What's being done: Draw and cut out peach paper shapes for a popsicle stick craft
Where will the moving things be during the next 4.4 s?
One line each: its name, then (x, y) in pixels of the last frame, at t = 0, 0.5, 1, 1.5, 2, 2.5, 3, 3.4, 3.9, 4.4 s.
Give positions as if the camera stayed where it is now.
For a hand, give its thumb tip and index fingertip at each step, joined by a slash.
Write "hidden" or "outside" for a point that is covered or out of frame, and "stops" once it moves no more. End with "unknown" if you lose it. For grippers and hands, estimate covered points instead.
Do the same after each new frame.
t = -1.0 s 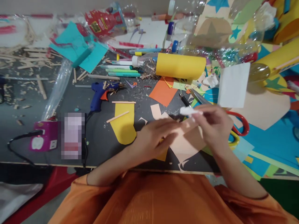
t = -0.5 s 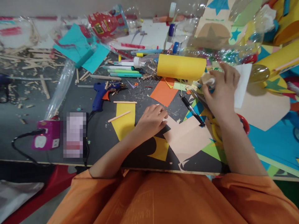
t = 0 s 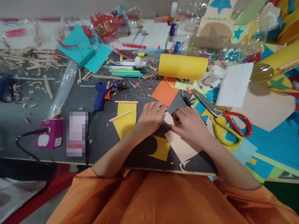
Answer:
small peach paper cutout with rounded tab: (168, 118) (178, 107) (155, 100) (155, 101) (160, 99) stops
peach paper sheet: (185, 144) (185, 144) (186, 148) (195, 105) (173, 133) (165, 124) (168, 122) (161, 123) (155, 123) (152, 114)
left hand: (165, 114)/(166, 111) (172, 115)/(170, 111) (157, 97)/(150, 101) (156, 96)/(150, 97) (158, 107)/(164, 96) (158, 106)/(158, 110) (156, 114)/(159, 108) (153, 116)/(157, 109) (148, 112)/(151, 105) (144, 112)/(147, 106)
right hand: (168, 122)/(174, 122) (173, 111)/(182, 118) (187, 130)/(189, 137) (212, 100)/(209, 98) (185, 115)/(183, 115) (174, 120)/(174, 108) (176, 112)/(177, 106) (184, 106)/(178, 100) (229, 130)/(225, 114) (223, 126)/(224, 114)

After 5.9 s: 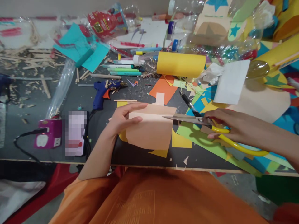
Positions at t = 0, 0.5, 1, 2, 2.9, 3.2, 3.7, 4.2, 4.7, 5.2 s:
peach paper sheet: (150, 128) (151, 127) (150, 127) (151, 130) (155, 130) (156, 130) (156, 131) (159, 133) stops
scissors with red and yellow handles: (209, 124) (207, 123) (208, 123) (208, 125) (203, 126) (199, 126) (198, 127) (195, 129) stops
left hand: (145, 118)/(144, 106) (147, 118)/(147, 107) (146, 118)/(146, 107) (147, 120)/(149, 108) (149, 122)/(153, 109) (151, 123)/(156, 110) (153, 124)/(157, 110) (156, 126)/(161, 113) (157, 127)/(162, 113) (156, 124)/(160, 112)
right hand: (205, 135)/(201, 121) (203, 134)/(198, 122) (203, 134)/(199, 121) (204, 136)/(198, 123) (197, 136)/(193, 123) (194, 136)/(190, 123) (192, 137)/(189, 124) (188, 139)/(186, 128) (188, 140)/(186, 128) (187, 138)/(186, 126)

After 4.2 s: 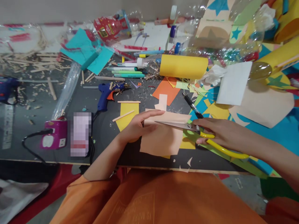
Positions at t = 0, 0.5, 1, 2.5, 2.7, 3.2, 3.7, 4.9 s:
peach paper strip: hidden hidden hidden hidden hidden (168, 111) (153, 110) (128, 80)
scissors with red and yellow handles: (199, 130) (198, 130) (198, 129) (197, 128) (197, 128) (206, 130) (226, 123) (231, 115)
left hand: (160, 127)/(164, 113) (161, 128)/(165, 114) (160, 125)/(164, 113) (158, 125)/(163, 112) (159, 125)/(164, 111) (153, 116)/(157, 108) (144, 106)/(141, 105) (124, 90)/(125, 84)
right hand: (192, 140)/(189, 129) (192, 141)/(189, 129) (191, 138)/(189, 127) (191, 135)/(188, 123) (193, 137)/(188, 124) (199, 138)/(198, 127) (223, 130)/(223, 119) (188, 79)/(193, 58)

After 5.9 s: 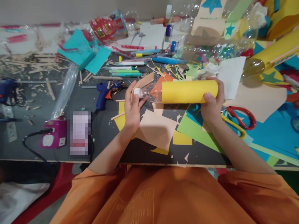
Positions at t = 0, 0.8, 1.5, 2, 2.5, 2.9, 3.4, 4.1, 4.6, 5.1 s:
peach paper strip: (144, 82) (151, 86) (150, 93) (152, 98) (150, 103) (149, 105) (146, 103) (146, 100) (148, 102) (149, 103)
plastic bottle wrapped in yellow paper: (182, 92) (201, 89) (202, 87) (200, 87) (198, 89) (198, 89) (196, 88) (191, 91) (192, 93) (192, 95)
left hand: (137, 93)/(135, 83) (145, 98)/(149, 86) (153, 104)/(149, 92) (156, 108)/(152, 93) (156, 111)/(152, 96) (157, 111)/(152, 97) (154, 107)/(150, 95) (154, 105)/(150, 95) (156, 107)/(152, 96) (157, 108)/(153, 97)

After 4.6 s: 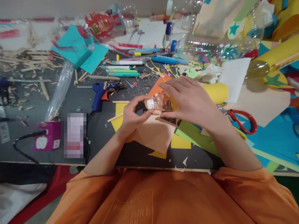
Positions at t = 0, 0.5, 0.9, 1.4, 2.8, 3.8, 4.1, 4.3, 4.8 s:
peach paper strip: (146, 105) (147, 106) (149, 106) (149, 106) (151, 106) (152, 100) stops
left hand: (154, 110)/(151, 98) (155, 111)/(151, 99) (157, 113)/(151, 96) (158, 112)/(153, 99) (152, 110)/(152, 102) (162, 122)/(151, 91) (162, 125)/(148, 91) (163, 125)/(150, 92) (158, 118)/(152, 92)
right hand: (156, 111)/(156, 89) (157, 111)/(164, 97) (157, 110)/(161, 94) (158, 109)/(164, 98) (160, 110)/(164, 97) (162, 100)/(167, 89) (161, 100)/(166, 90) (161, 100)/(166, 90) (159, 102)/(166, 91)

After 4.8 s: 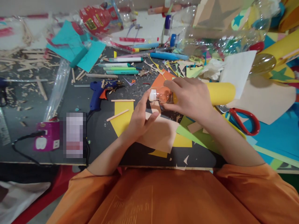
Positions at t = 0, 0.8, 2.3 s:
left hand: (158, 116)/(151, 90) (148, 99)/(145, 100) (149, 100)/(144, 105)
right hand: (159, 100)/(165, 89) (157, 105)/(162, 94) (158, 104)/(161, 94)

